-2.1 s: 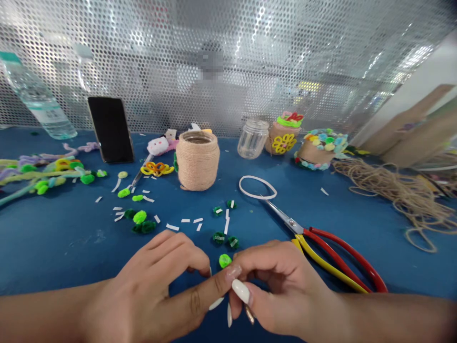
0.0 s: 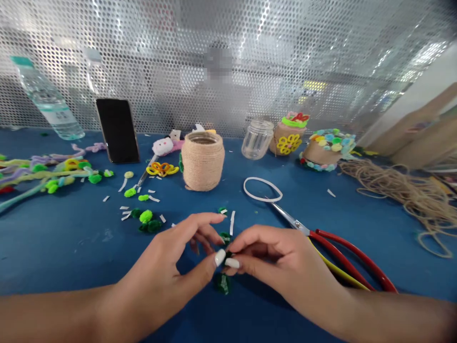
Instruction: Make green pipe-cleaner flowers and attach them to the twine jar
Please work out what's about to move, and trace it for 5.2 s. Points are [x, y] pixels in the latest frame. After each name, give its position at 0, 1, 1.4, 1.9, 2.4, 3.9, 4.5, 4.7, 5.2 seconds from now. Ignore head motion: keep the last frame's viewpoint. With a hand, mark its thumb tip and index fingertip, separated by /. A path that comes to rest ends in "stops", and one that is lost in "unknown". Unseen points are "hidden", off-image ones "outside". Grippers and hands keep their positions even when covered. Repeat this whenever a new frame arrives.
dark green pipe-cleaner coil: [228, 255] [225, 279] stops
left hand: [212, 248]/[224, 221] [209, 272]/[225, 242] [208, 274]/[229, 251] [211, 274]/[230, 248] [208, 274]/[230, 248] [210, 273]/[230, 250] [213, 280]/[233, 254] [213, 280]/[232, 252] [213, 276]/[229, 246]
right hand: [228, 256]/[229, 253] [229, 275]/[229, 269] [227, 283]/[233, 272] [231, 275]/[230, 267] [231, 287]/[231, 267] [226, 275]/[229, 270] [227, 285]/[228, 277] [226, 286]/[227, 278] [228, 280]/[227, 275]

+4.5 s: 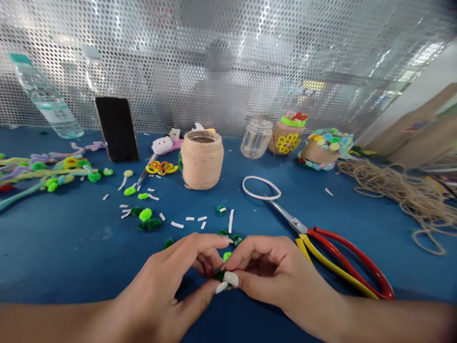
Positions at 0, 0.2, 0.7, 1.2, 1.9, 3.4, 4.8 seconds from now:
left hand: [211, 275]/[231, 250] [212, 275]/[230, 248] [212, 271]/[227, 243] [211, 269]/[228, 241] [213, 269]/[228, 242] [213, 275]/[230, 247] [211, 272]/[227, 244]
right hand: [225, 280]/[226, 273] [225, 281]/[226, 273] [227, 275]/[225, 271] [226, 280]/[225, 267] [225, 280]/[224, 270] [226, 287]/[228, 278] [224, 292]/[225, 273]

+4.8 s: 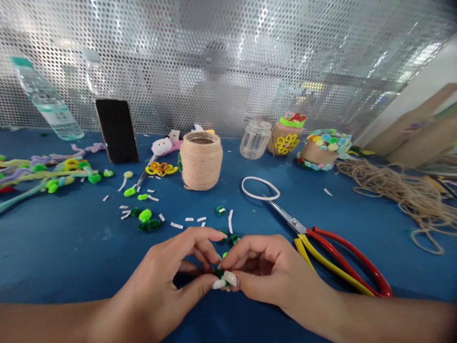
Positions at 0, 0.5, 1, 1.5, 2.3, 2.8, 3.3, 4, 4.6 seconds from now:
dark green pipe-cleaner coil: [221, 274] [228, 284] [228, 289] [228, 287] [228, 282] [230, 289] [230, 292] [230, 295] [232, 286]
left hand: [210, 272]/[225, 244] [212, 276]/[234, 260] [209, 274]/[234, 263] [211, 272]/[227, 274] [206, 274]/[226, 247] [209, 277]/[229, 262] [211, 282]/[233, 268] [209, 278]/[236, 274] [216, 280]/[224, 284]
right hand: [222, 291]/[223, 273] [226, 288]/[229, 259] [222, 298]/[231, 258] [224, 296]/[232, 261] [224, 280]/[235, 251] [223, 291]/[237, 250] [222, 287]/[236, 250] [222, 296]/[243, 260] [228, 282]/[244, 256]

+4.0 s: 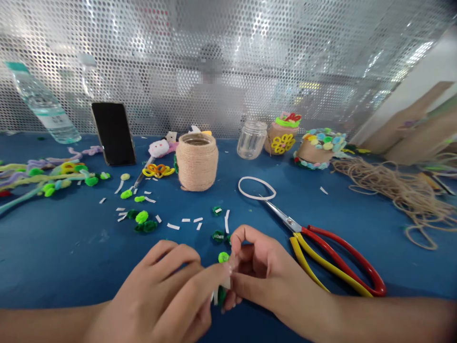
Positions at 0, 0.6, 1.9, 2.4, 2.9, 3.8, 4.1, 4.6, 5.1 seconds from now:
dark green pipe-cleaner coil: [222, 293] [225, 285] [221, 283] [222, 284] [221, 280] [226, 273] [231, 241] [240, 221] [242, 223]
left hand: [203, 278]/[229, 272] [210, 280]/[218, 283] [203, 269]/[212, 285] [207, 271]/[215, 285] [207, 272]/[215, 288] [204, 276]/[214, 297] [204, 274]/[212, 297] [197, 247]/[202, 261] [196, 209]/[209, 201]
right hand: [214, 294]/[237, 259] [220, 280]/[238, 255] [214, 297]/[232, 262] [212, 292]/[233, 259] [212, 292]/[235, 261] [218, 281]/[243, 261] [229, 236]/[248, 229] [242, 218]/[239, 222] [253, 208]/[242, 206]

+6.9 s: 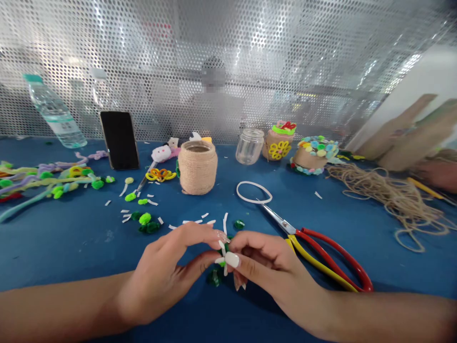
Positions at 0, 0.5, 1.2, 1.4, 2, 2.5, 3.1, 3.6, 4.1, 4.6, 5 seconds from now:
left hand: [222, 252]/[217, 243] [220, 252]/[221, 253] [221, 250]/[225, 244] [219, 250]/[227, 246] [217, 253]/[224, 243] [213, 258]/[226, 245] [215, 268]/[231, 250] [215, 258]/[228, 244] [214, 259]/[229, 247] [219, 248]/[227, 247] [214, 249]/[226, 246]
right hand: [224, 260]/[229, 269] [224, 255]/[222, 264] [223, 246]/[228, 256] [223, 246]/[227, 255] [224, 242]/[226, 252] [224, 245]/[225, 254] [234, 255]/[232, 258] [231, 254]/[232, 258] [225, 251]/[231, 258] stops

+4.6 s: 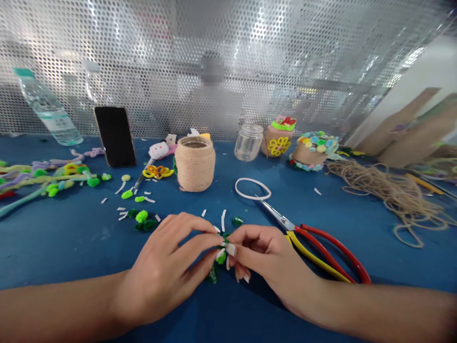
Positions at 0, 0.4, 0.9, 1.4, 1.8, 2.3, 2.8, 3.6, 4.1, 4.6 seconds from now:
dark green pipe-cleaner coil: [225, 241] [224, 241] [223, 248] [221, 241] [251, 229] [256, 263] stops
bright green pipe-cleaner coil: [221, 256] [221, 256] [221, 256] [221, 256] [221, 256] [221, 256] [205, 221] [186, 179] [193, 175] [191, 176]
left hand: [216, 245]/[224, 244] [211, 246]/[223, 243] [211, 250]/[217, 261] [203, 232]/[210, 245] [138, 223]/[134, 225] [213, 264]/[215, 257] [202, 255]/[221, 243] [176, 171]/[174, 168] [183, 165]/[179, 166] [186, 166]/[180, 166]
right hand: [224, 250]/[229, 259] [222, 251]/[228, 256] [221, 261]/[230, 265] [224, 253]/[228, 259] [256, 237]/[256, 246] [280, 291]/[265, 278] [291, 280]/[284, 280] [188, 165]/[191, 157] [190, 165]/[194, 156] [191, 166]/[195, 157]

